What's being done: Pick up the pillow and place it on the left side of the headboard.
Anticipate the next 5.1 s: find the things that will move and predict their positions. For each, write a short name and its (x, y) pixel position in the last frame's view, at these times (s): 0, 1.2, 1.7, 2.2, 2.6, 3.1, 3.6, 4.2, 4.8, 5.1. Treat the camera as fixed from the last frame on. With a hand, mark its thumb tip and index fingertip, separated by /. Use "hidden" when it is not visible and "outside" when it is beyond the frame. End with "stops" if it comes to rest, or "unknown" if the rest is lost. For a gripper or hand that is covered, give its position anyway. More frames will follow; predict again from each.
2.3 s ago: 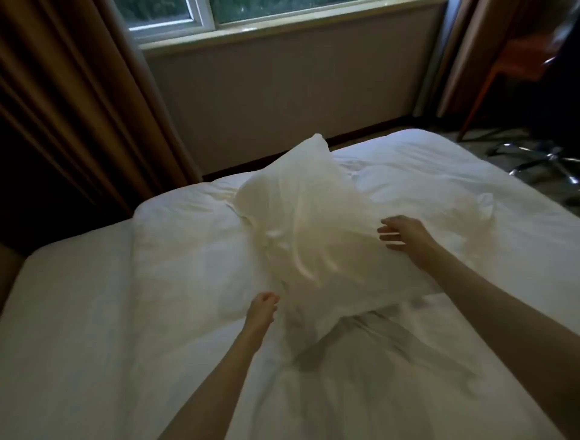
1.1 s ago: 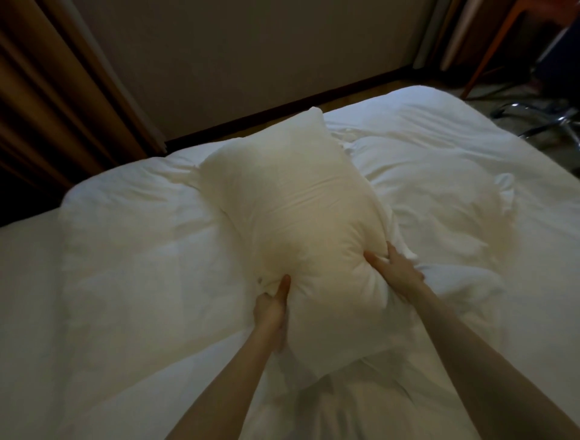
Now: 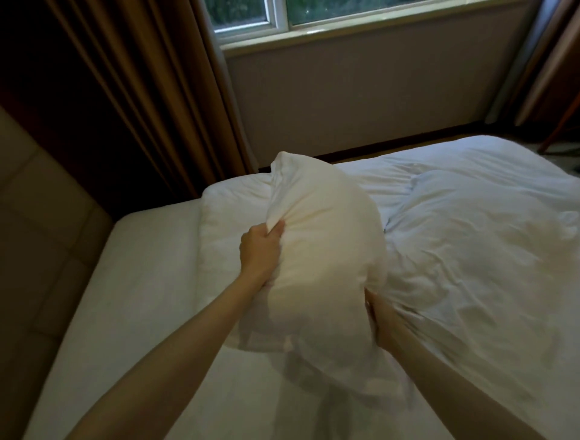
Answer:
plump white pillow: (317, 263) (60, 240) (32, 194) (56, 198) (81, 207) (86, 217) (99, 234) (90, 236) (98, 242) (99, 246)
left hand: (280, 220)/(278, 242) outside outside outside (11, 195)/(3, 217) (27, 209)/(18, 224) (32, 251)/(23, 270) (8, 235)/(0, 243) (57, 258)/(53, 245) (41, 260)/(38, 251)
right hand: (353, 285)/(343, 292) (95, 251)/(79, 263) (61, 208)/(49, 214) (74, 219)/(85, 219) (96, 230)/(99, 231) (99, 246)/(103, 248) (108, 302)/(129, 283) (110, 304)/(100, 306) (126, 231)/(135, 223) (102, 267)/(120, 263)

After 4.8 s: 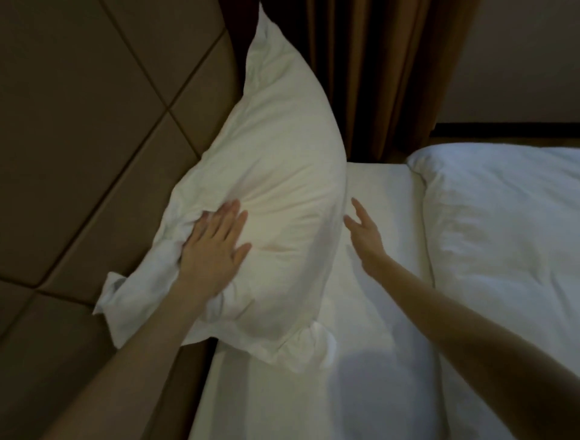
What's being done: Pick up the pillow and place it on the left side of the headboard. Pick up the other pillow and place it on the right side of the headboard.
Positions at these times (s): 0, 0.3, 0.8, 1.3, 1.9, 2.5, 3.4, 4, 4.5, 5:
plump white pillow: (267, 204) (264, 209) (265, 204) (269, 200) (256, 179) stops
left hand: (247, 243)/(239, 215) (231, 247)/(225, 225) (219, 254)/(208, 224) (159, 302)/(155, 318) outside unknown
right hand: (346, 217)/(353, 202) (294, 264)/(309, 257) (308, 319)/(308, 313) (337, 305)/(328, 305) outside unknown

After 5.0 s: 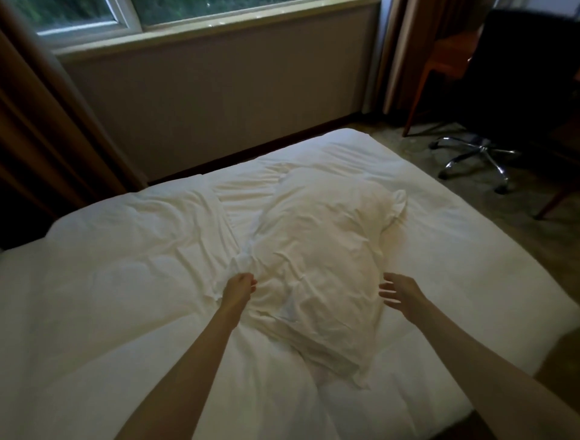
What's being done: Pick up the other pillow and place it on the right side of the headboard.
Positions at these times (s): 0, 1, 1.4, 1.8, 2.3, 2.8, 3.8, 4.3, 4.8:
floppy white pillow in a loose case: (322, 259) (321, 247) (321, 253) (312, 256) (222, 294) (86, 413) outside outside outside
left hand: (251, 277)/(256, 279) (283, 232)/(257, 244) (289, 231)/(271, 239) (292, 203)/(283, 205) (198, 214)/(186, 212) outside outside outside outside
right hand: (383, 276)/(380, 282) (347, 243)/(358, 245) (346, 235)/(358, 245) (347, 223)/(347, 233) (278, 243)/(286, 245) (183, 319)/(196, 309) (79, 347)/(98, 335) outside outside

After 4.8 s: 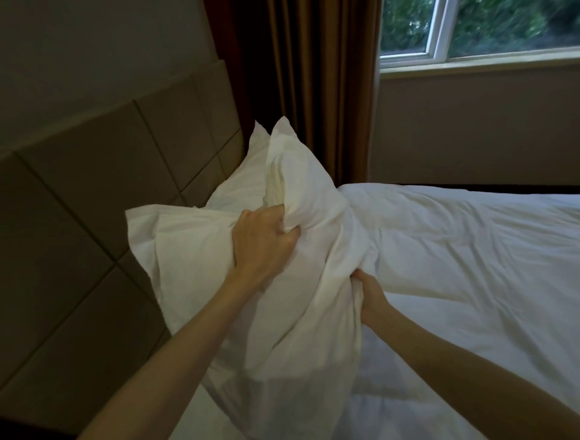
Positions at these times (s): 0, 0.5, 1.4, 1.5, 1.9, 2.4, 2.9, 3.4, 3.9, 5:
floppy white pillow in a loose case: (281, 295) (239, 304) (152, 310) (154, 316) (170, 324) (187, 333) (196, 331) (171, 278) (168, 315) (166, 305)
left hand: (292, 221)/(279, 231) (243, 228)/(230, 238) (132, 285)/(111, 278) (129, 306)/(106, 295) (139, 358)/(126, 368) (165, 354)/(162, 362) (125, 350)/(124, 356) (76, 270)/(80, 285) (86, 315)/(83, 324) (81, 336)/(79, 336)
right hand: (345, 269)/(342, 270) (303, 266)/(301, 267) (212, 300)/(220, 302) (209, 307)/(218, 304) (175, 289)/(170, 275) (203, 272)/(188, 256) (239, 244)/(237, 240) (217, 175)/(214, 173) (199, 225)/(196, 223) (184, 220)/(184, 211)

